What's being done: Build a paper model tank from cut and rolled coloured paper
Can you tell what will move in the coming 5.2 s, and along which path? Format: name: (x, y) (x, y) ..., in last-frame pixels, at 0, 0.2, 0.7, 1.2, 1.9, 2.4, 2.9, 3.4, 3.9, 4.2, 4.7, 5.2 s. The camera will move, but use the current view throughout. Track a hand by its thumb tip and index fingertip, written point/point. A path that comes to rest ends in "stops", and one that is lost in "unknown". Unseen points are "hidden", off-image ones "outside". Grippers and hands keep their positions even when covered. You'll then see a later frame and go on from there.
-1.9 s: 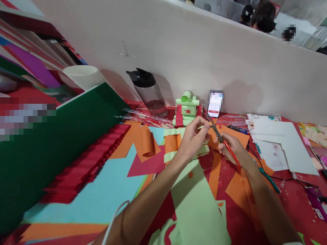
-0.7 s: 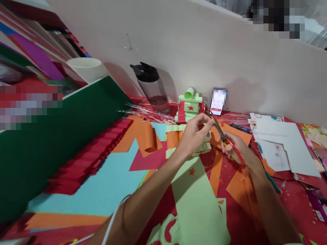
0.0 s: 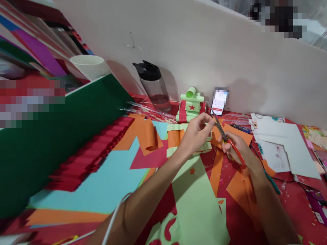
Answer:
left hand: (217, 121)/(213, 126) (217, 121)/(212, 125) (216, 120)/(213, 125) (217, 120)/(213, 126) (216, 121)/(213, 126) (219, 123)/(213, 128) (218, 122)/(213, 132) (219, 123)/(215, 133) (219, 122)/(215, 133) (217, 121)/(212, 132) (217, 125)/(210, 134) (216, 126)/(210, 135)

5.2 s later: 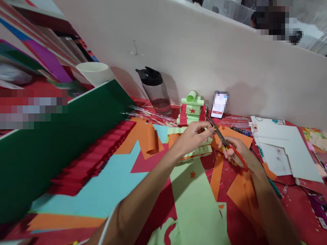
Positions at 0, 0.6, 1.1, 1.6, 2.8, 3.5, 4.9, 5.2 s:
scissors with red and yellow handles: (224, 142) (225, 141) (234, 138) (246, 154) (260, 160) (262, 139) (323, 170) (290, 156)
small orange paper star: (213, 127) (212, 129) (213, 129) (216, 143) (193, 172) hidden hidden hidden
orange paper sheet with a notched edge: (234, 135) (234, 135) (234, 135) (234, 135) (234, 135) (234, 135) (259, 204) (230, 195)
left hand: (216, 129)/(210, 138) (214, 131)/(210, 139) (216, 130)/(211, 138) (217, 145)/(212, 149) (179, 176)/(187, 171) unknown
right hand: (226, 149)/(220, 150) (222, 149)/(221, 150) (225, 144)/(229, 145) (233, 154)/(243, 155) (241, 154)/(250, 155) (250, 138)/(251, 133) (278, 168)/(272, 159) (260, 160)/(259, 151)

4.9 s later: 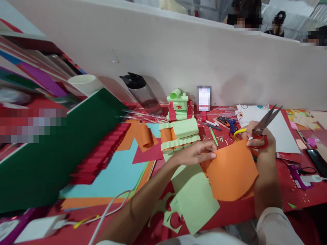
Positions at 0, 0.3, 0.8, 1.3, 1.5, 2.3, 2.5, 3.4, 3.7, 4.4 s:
scissors with red and yellow handles: (256, 131) (241, 127) (236, 138) (242, 140) stops
orange paper sheet with a notched edge: (231, 170) (214, 171) (217, 172) (218, 167) stops
light green pen: (214, 136) (214, 136) (214, 136) (214, 136) (214, 136) (212, 134) (211, 134) (211, 148) (213, 148) (216, 151)
left hand: (218, 155)/(213, 156) (210, 155)/(204, 159) (203, 161)/(207, 156) (199, 157)/(205, 155) (201, 156)/(204, 155) (206, 170)/(210, 165) (204, 160)/(208, 153) (204, 157)/(205, 156) (207, 158)/(207, 158) (209, 161)/(207, 159)
right hand: (246, 142)/(247, 137) (236, 139)/(237, 132) (245, 144)/(238, 140) (247, 142)/(242, 140) (242, 137)/(240, 135) (215, 133)/(213, 129) (215, 138)/(213, 142) (200, 145)/(201, 145) (203, 147)/(203, 145) (208, 146)/(207, 144)

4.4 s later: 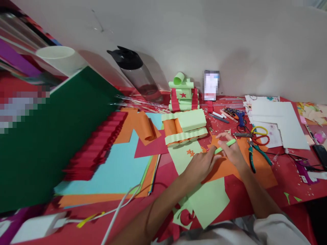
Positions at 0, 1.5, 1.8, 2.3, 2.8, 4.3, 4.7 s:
left hand: (218, 156)/(214, 153) (207, 166)/(213, 155) stops
right hand: (219, 141)/(216, 138) (216, 150)/(217, 152) (215, 151)/(217, 153) (216, 150)/(218, 152) (218, 147)/(221, 149) (217, 146)/(218, 148) (218, 149)/(221, 151)

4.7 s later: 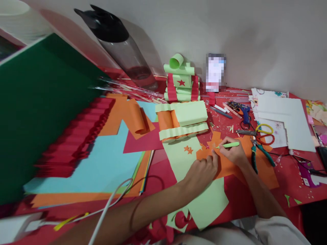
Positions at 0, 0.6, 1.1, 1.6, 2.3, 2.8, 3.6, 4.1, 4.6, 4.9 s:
orange paper sheet with a notched edge: (224, 161) (224, 161) (224, 161) (224, 161) (224, 161) (224, 161) (225, 163) (237, 156) (263, 90) (242, 103)
light green pen: (229, 145) (234, 140) (235, 141) (228, 145) (229, 141) (233, 129) (228, 122) stops
left hand: (205, 164)/(214, 153) (214, 160)/(215, 147) (211, 143)/(218, 135) (217, 149)/(220, 148) (216, 142)/(217, 144) (207, 151)/(211, 141) (207, 149)/(211, 147) (216, 144)/(210, 144) (231, 115)/(220, 101) (224, 111)/(221, 108)
right hand: (219, 147)/(222, 149) (225, 138)/(227, 139) (231, 139)/(230, 139) (222, 147)/(223, 145) (228, 141)/(228, 141) (236, 128)/(235, 129) (253, 127)/(248, 126) (263, 138)/(251, 132) (265, 140)/(253, 133) (262, 139)/(262, 130)

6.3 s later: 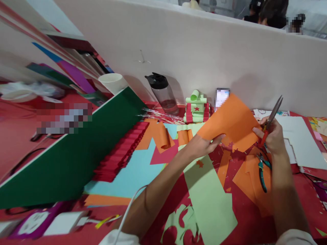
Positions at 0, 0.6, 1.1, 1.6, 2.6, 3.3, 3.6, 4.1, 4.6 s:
scissors with red and yellow handles: (268, 124) (270, 119) (246, 134) (233, 137) (225, 137) (225, 137) (225, 137) (225, 136) (222, 136)
orange paper sheet with a notched edge: (231, 123) (224, 115) (197, 102) (192, 107) (199, 104) (197, 105) stops
left hand: (224, 138)/(223, 135) (223, 131)/(219, 145) (213, 118)/(208, 131) (212, 121)/(212, 132) (215, 122)/(214, 133) (214, 121)/(213, 135) stops
right hand: (252, 128)/(261, 125) (259, 123)/(263, 118) (244, 142)/(237, 139) (230, 143)/(223, 138) (223, 141)/(218, 136) unknown

